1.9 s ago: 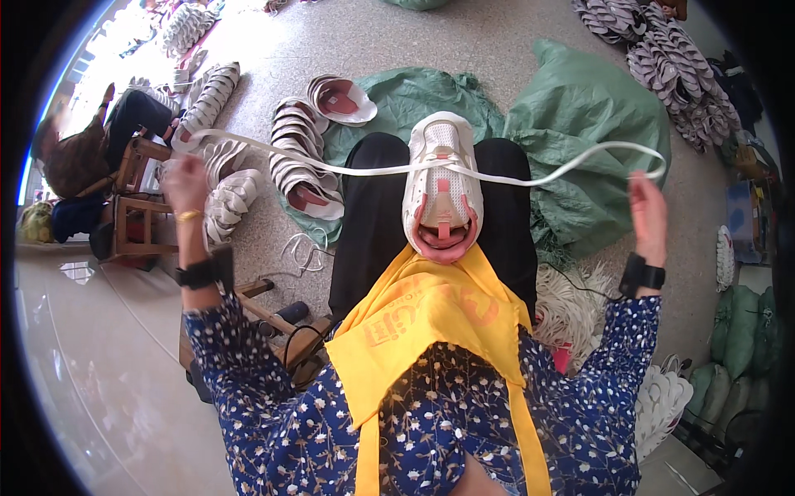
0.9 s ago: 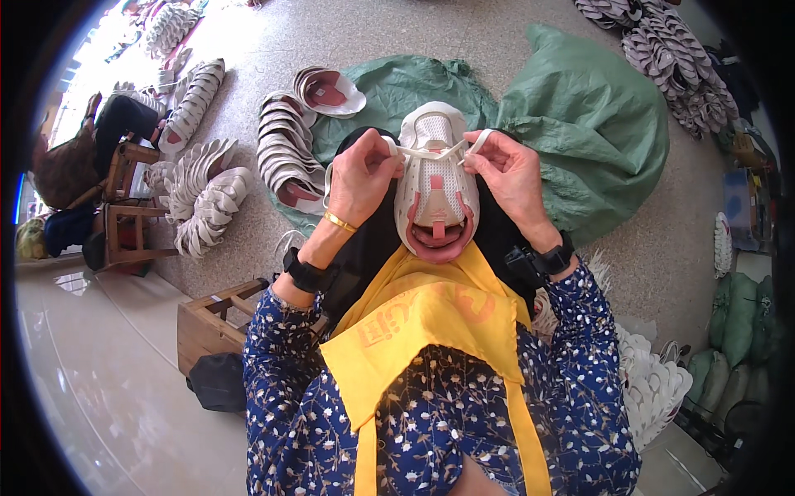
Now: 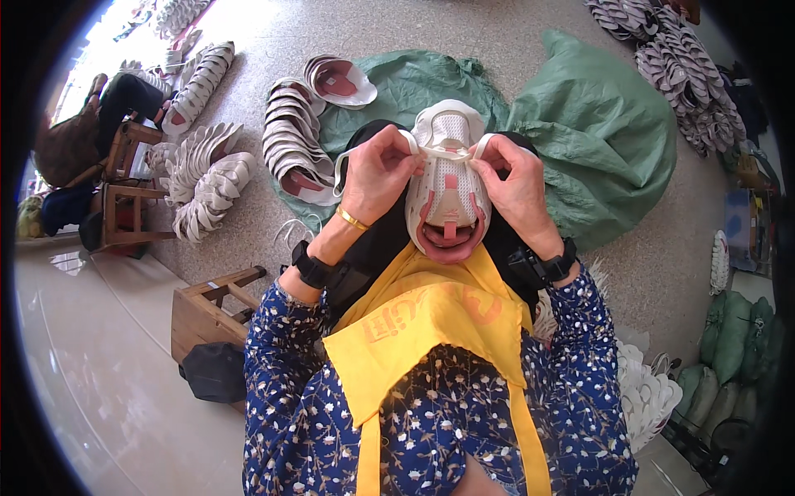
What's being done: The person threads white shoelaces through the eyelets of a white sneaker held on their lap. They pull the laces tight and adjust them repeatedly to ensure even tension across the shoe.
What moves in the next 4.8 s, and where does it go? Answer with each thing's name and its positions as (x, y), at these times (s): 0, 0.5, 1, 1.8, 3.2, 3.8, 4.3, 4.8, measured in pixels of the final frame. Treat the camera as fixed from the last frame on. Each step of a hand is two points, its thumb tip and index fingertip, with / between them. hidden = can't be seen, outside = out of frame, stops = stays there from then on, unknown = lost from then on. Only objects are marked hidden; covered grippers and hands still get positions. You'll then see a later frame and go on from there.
white shoelace: (447, 154) (447, 153) (449, 153) (449, 150) (432, 153) (456, 160) (462, 150) (465, 157)
left hand: (416, 156)/(410, 155) (415, 162)/(409, 158) (429, 161)/(417, 158) (439, 175)/(423, 158) (424, 165)/(420, 155) (429, 165)/(427, 157) (459, 167)/(461, 159) (443, 159)/(435, 164)
right hand: (476, 161)/(481, 153) (476, 161)/(481, 155) (473, 159)/(484, 152) (486, 171)/(483, 157) (435, 164)/(439, 160) (507, 175)/(515, 182) (462, 125)/(464, 137) (514, 116)/(505, 133)

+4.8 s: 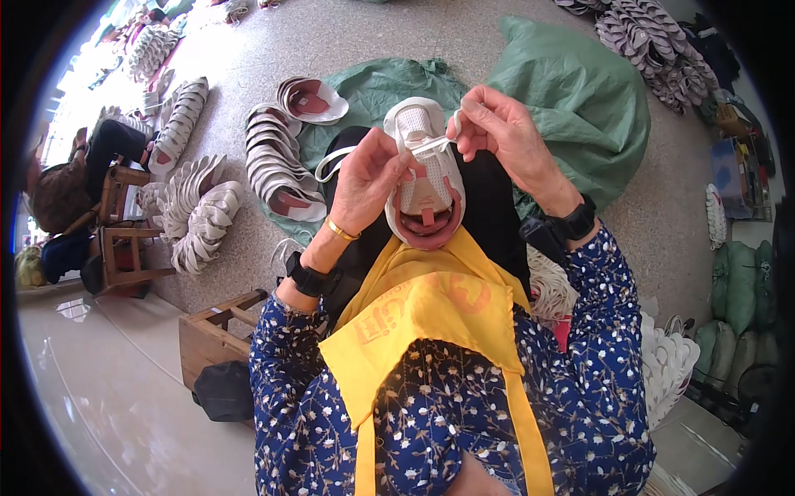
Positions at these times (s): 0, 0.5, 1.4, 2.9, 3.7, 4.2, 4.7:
left hand: (407, 153)/(401, 159) (401, 136)/(397, 141) (383, 127)/(381, 139) (406, 163)/(396, 158) (403, 153)/(392, 152) (405, 164)/(393, 158) (405, 169)/(392, 165)
right hand: (466, 98)/(461, 117) (440, 142)/(446, 135) (437, 173)/(434, 160) (457, 184)/(463, 183) (464, 181)/(469, 182) (471, 153)/(472, 146) (464, 147)/(462, 145)

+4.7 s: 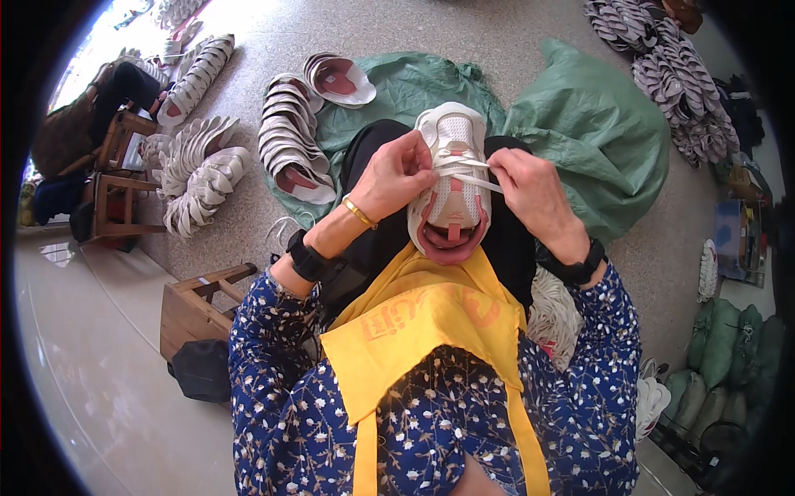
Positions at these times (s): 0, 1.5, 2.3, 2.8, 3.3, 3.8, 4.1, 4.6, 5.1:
left hand: (438, 174)/(425, 167) (368, 202)/(360, 198) (351, 176)/(345, 173) (285, 198)/(280, 196) (211, 207)/(207, 206) (198, 202)/(194, 201) (207, 138)/(206, 134) (371, 209)/(362, 207) (410, 166)/(389, 160)
right hand: (501, 165)/(499, 163) (476, 189)/(481, 185) (554, 184)/(555, 178) (620, 221)/(620, 215) (633, 231)/(631, 228) (622, 229)/(619, 233) (593, 187)/(591, 198) (536, 203)/(527, 193) (499, 180)/(492, 178)

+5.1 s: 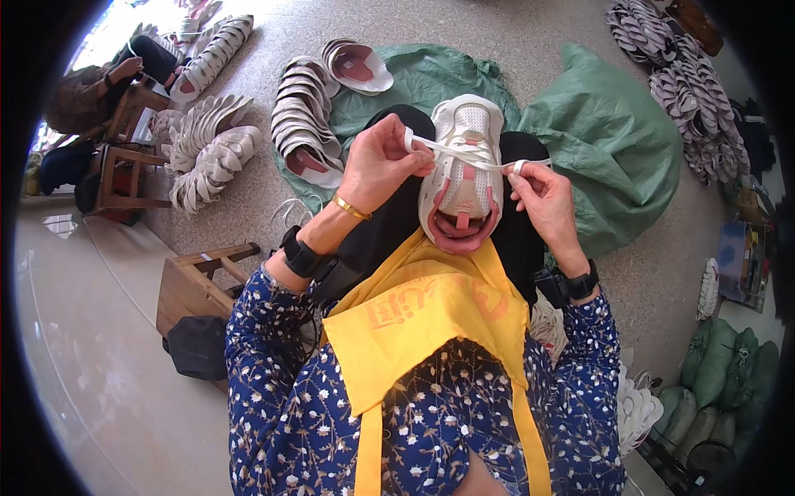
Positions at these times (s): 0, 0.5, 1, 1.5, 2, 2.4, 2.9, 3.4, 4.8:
white shoelace: (465, 153) (466, 154) (479, 158) (468, 155) (469, 154) (468, 153) (469, 153) (469, 153) (492, 168)
left hand: (425, 153)/(405, 146) (429, 154)/(413, 148) (460, 169)/(463, 148) (436, 162)/(424, 153) (447, 164)/(434, 155) (443, 176)/(427, 160) (439, 177)/(442, 161) (442, 173)/(444, 159) (482, 178)/(485, 165)
right hand: (512, 175)/(505, 173) (512, 171)/(507, 169) (507, 170)/(504, 165) (501, 165)/(506, 165) (493, 169)/(501, 166) (490, 190)/(500, 171) (496, 190)/(496, 177) (493, 178)/(494, 171) (502, 192)/(513, 191)

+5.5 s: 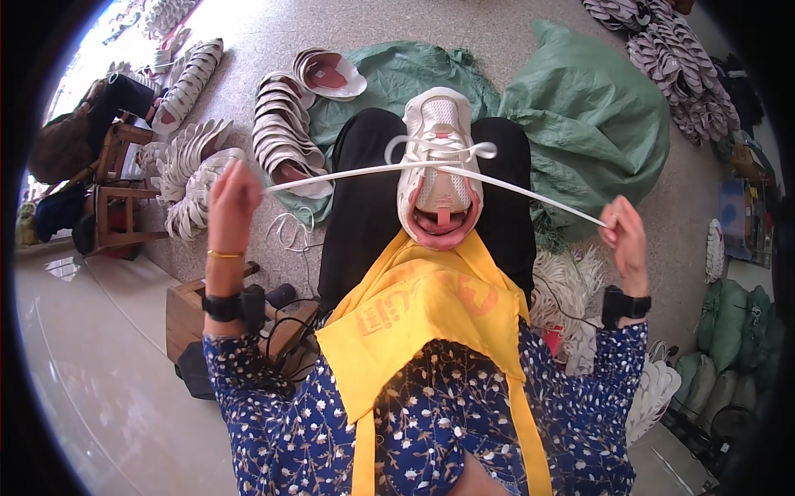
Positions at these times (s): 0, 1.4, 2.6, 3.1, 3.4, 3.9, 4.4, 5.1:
white shoelace: (440, 161) (445, 161) (440, 162) (442, 162) (443, 161) (441, 164) (438, 162) (477, 183)
left hand: (237, 162)/(245, 186) (418, 151)/(412, 151) (417, 174)/(406, 167) (325, 194)/(307, 186) (305, 203)/(287, 200) (297, 205)/(279, 202) (305, 144)/(290, 141) (470, 171)/(470, 165)
right hand: (617, 204)/(617, 219) (497, 194)/(501, 203) (464, 146)/(463, 145) (472, 161)/(471, 143) (474, 169)/(474, 157) (495, 193)/(499, 197) (489, 205)/(490, 206) (498, 191)/(492, 191)

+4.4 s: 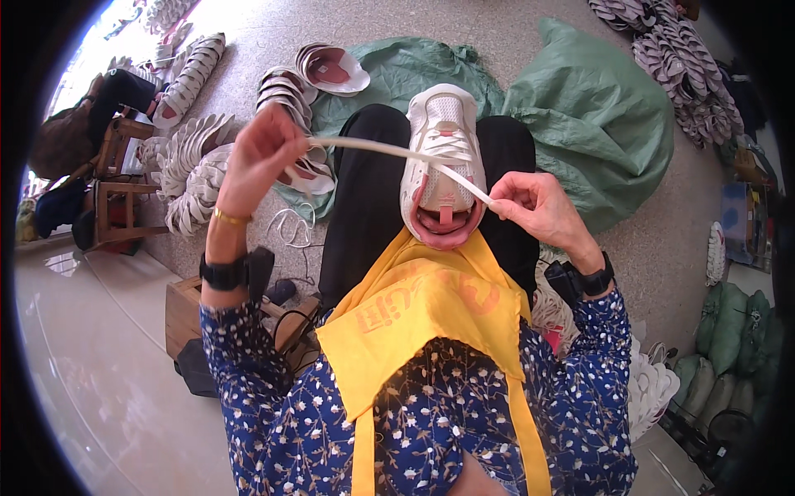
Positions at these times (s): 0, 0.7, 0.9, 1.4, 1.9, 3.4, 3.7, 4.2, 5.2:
white shoelace: (441, 160) (480, 182) (450, 149) (438, 158) (440, 147) (453, 144) (451, 142) (445, 141) (444, 153)
left hand: (306, 141)/(290, 139) (474, 170)/(473, 164) (429, 131)/(422, 129) (350, 117)/(337, 125) (435, 189)/(437, 180) (439, 163)/(438, 157) (432, 162)/(432, 155) (430, 160)/(424, 152) (395, 135)/(385, 132)
right hand: (492, 204)/(493, 205) (502, 191)/(496, 190) (533, 196)/(527, 195) (523, 204)/(521, 207) (454, 191)/(453, 194) (464, 210)/(460, 201) (466, 170)/(465, 160) (461, 171)/(460, 156) (589, 142)/(575, 136)

